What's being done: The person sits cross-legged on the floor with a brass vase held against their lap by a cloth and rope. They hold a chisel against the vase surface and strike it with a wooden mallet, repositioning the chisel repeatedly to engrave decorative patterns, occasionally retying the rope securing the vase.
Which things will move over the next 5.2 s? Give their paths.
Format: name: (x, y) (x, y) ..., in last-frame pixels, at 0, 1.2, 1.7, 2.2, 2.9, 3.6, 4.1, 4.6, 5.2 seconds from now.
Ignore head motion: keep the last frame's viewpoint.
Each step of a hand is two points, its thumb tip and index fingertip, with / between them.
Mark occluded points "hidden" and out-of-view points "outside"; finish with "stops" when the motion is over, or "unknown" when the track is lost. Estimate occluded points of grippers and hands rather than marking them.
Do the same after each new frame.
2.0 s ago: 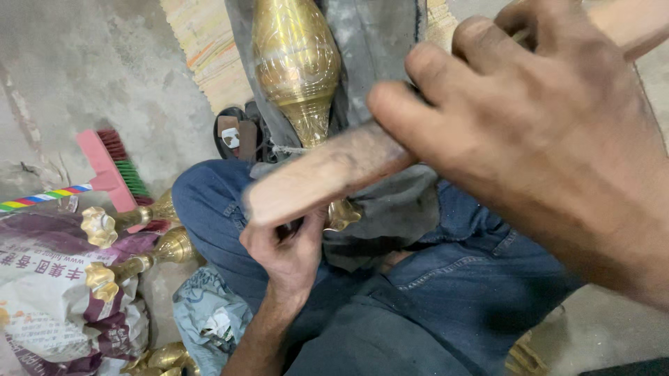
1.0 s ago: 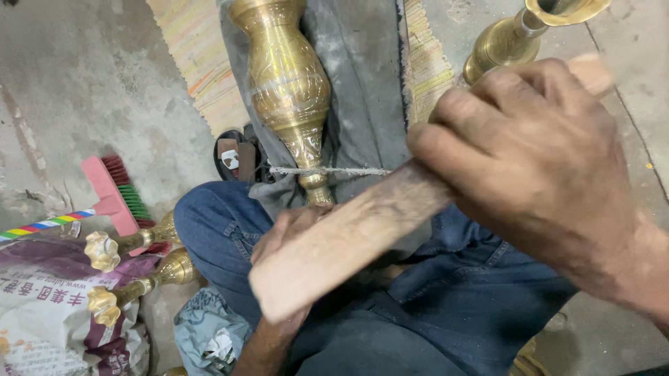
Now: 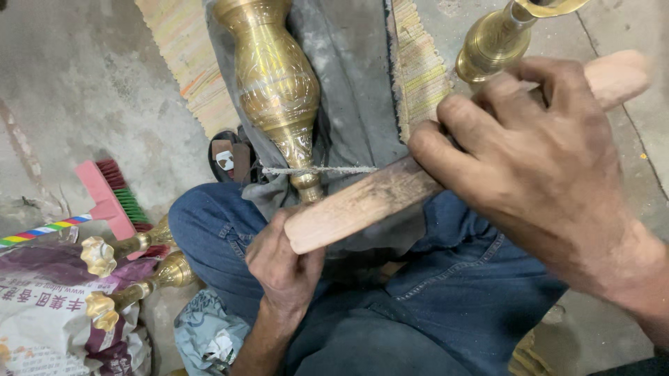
wooden block mallet: (465, 154) (457, 169) (501, 169) (468, 177) (450, 168) (471, 163) (491, 131) (465, 160) (461, 151)
dark metal chisel: hidden (330, 217) (230, 190) (289, 167) (352, 181) (356, 176) (353, 176) (349, 176) (346, 176)
left hand: (325, 227)/(311, 213) (329, 217)/(312, 208) (243, 192)/(236, 177) (305, 186)/(300, 155) (352, 202)/(353, 167) (355, 199)/(361, 167) (351, 201)/(354, 170) (347, 202)/(352, 169) (343, 201)/(348, 170)
right hand: (437, 143)/(433, 125) (445, 161)/(461, 134) (446, 184)/(468, 179) (433, 197)/(455, 177) (440, 195)/(456, 149) (464, 188)/(490, 168) (463, 186)/(486, 161) (453, 177)/(479, 149) (452, 172)/(471, 142)

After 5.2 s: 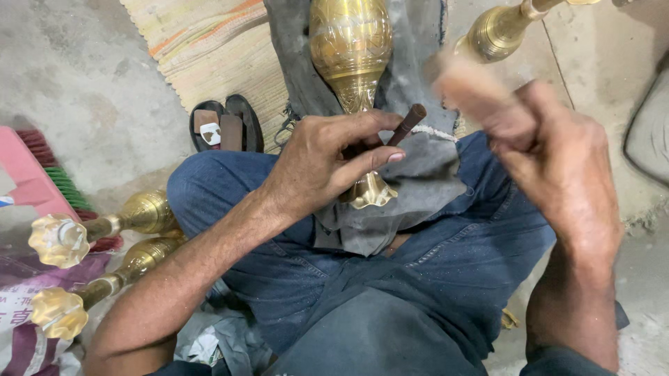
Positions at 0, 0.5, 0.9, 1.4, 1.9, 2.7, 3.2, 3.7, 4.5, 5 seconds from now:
wooden block mallet: (502, 115) (496, 117) (533, 87) (492, 115) (495, 114) (495, 108) (493, 102) (498, 92) (492, 89) (488, 83)
dark metal chisel: (398, 136) (393, 139) (391, 136) (389, 138) (386, 138) (381, 137) (380, 134) (378, 133) (374, 134) (368, 133)
left hand: (397, 160)/(397, 131) (394, 162)/(392, 134) (388, 162)/(391, 130) (389, 163)/(388, 133) (386, 164)/(387, 132) (383, 161)/(379, 129) (381, 161)/(379, 129) (381, 159)/(378, 126) (378, 158)/(372, 130) (373, 156)/(370, 132)
right hand: (490, 135)/(513, 107) (493, 135)/(520, 109) (489, 116)/(525, 93) (496, 130)/(520, 102) (499, 131)/(520, 99) (496, 126)/(515, 89) (501, 125)/(515, 81) (494, 103)/(524, 72) (490, 102)/(506, 61) (488, 91)/(514, 64)

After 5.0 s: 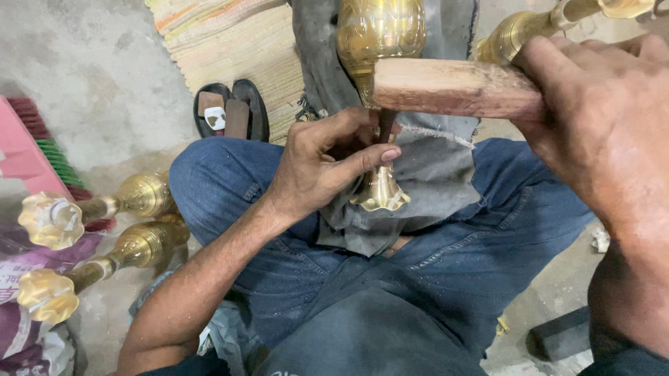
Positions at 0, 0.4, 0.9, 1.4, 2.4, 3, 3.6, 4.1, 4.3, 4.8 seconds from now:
wooden block mallet: (514, 92) (504, 95) (502, 82) (509, 43) (497, 65) (483, 76) (397, 191) (478, 121) (486, 85) (503, 51)
dark metal chisel: (385, 133) (381, 135) (377, 134) (375, 128) (371, 132) (370, 134) (273, 151) (379, 123) (387, 120) (394, 118)
left hand: (388, 157)/(386, 132) (385, 159)/(382, 135) (385, 156)/(379, 137) (384, 158)/(382, 132) (382, 157)/(376, 137) (378, 156)/(368, 134) (290, 158)/(281, 141) (384, 144)/(374, 108) (397, 144)/(386, 106) (402, 143)/(386, 109)
right hand: (513, 100)/(544, 75) (506, 105)/(526, 76) (500, 97)/(519, 59) (503, 87)/(522, 61) (487, 89)/(489, 46) (501, 93)/(508, 62) (409, 205)/(416, 182) (451, 165)/(471, 136) (479, 122)/(505, 79) (488, 76)/(512, 37)

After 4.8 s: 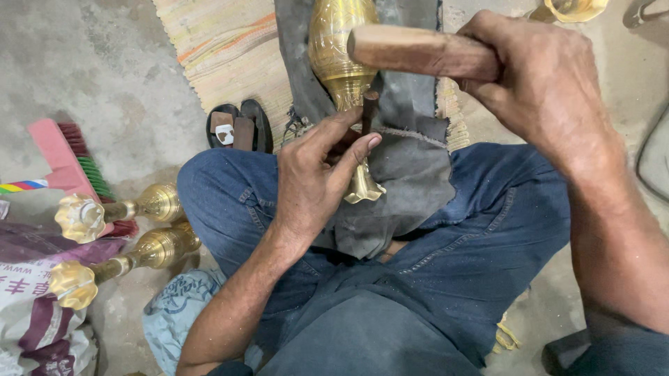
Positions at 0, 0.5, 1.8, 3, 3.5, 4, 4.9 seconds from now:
wooden block mallet: (460, 56) (459, 70) (461, 36) (456, 73) (454, 63) (445, 34) (437, 33)
dark metal chisel: (367, 121) (364, 124) (362, 121) (362, 126) (357, 125) stops
left hand: (375, 143)/(360, 113) (373, 145)/(359, 114) (368, 144)/(358, 125) (371, 148)/(355, 129) (367, 148)/(357, 128) (365, 148)/(355, 120) (366, 148)/(354, 129)
right hand: (451, 79)/(466, 43) (457, 84)/(470, 49) (468, 73)/(473, 33) (460, 84)/(468, 48) (452, 78)/(468, 47) (450, 68)/(460, 31) (447, 71)/(456, 39)

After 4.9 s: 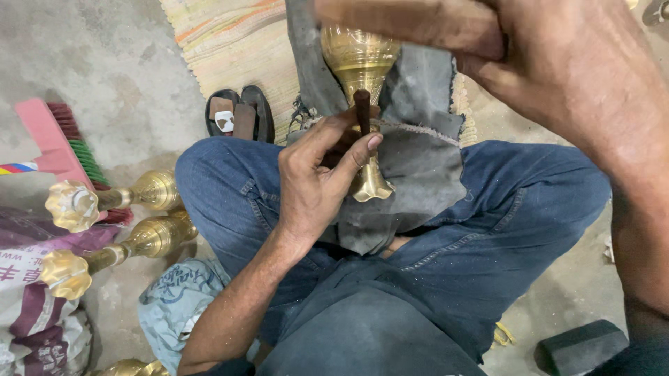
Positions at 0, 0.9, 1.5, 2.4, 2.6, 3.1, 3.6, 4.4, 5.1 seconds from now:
wooden block mallet: (460, 24) (461, 59) (453, 51) (466, 59) (462, 60) (455, 58) (440, 33) (482, 69) (476, 70)
dark metal chisel: (364, 119) (359, 122) (358, 120) (359, 121) (359, 122) (356, 121) (353, 122) (383, 120) (375, 121)
left hand: (376, 144)/(365, 123) (373, 145)/(362, 124) (372, 143)/(361, 119) (373, 146)/(359, 124) (371, 144)/(359, 123) (370, 145)/(360, 124) (367, 147)/(357, 127) (390, 146)/(375, 116) (383, 146)/(366, 131)
right hand: (467, 65)/(479, 32) (462, 66)/(466, 29) (451, 69)/(456, 23) (462, 73)/(467, 37) (460, 68)/(463, 33) (453, 70)/(454, 30) (450, 69)/(457, 30) (479, 87)/(496, 53) (481, 87)/(494, 53)

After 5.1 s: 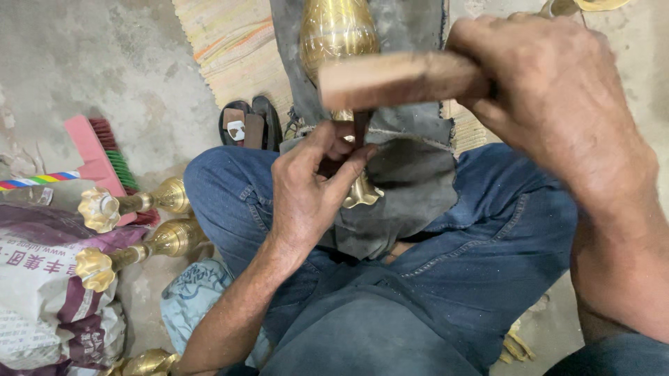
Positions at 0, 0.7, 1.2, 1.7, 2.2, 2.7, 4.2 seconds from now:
wooden block mallet: (455, 75) (381, 212) (369, 227) (351, 223) (392, 206) (394, 188) (497, 120)
dark metal chisel: (360, 128) (271, 144) (327, 115) (324, 118) (353, 115) (358, 110) (387, 122)
left hand: (369, 153)/(351, 139) (288, 153)/(280, 137) (339, 139)/(336, 114) (335, 140)/(333, 117) (361, 140)/(357, 101) (365, 137)/(360, 98) (388, 144)/(394, 112)
right hand: (463, 92)/(470, 57) (394, 227)/(379, 185) (376, 221)/(364, 194) (331, 220)/(338, 206) (390, 222)/(391, 186) (389, 207)/(398, 181) (489, 135)/(521, 111)

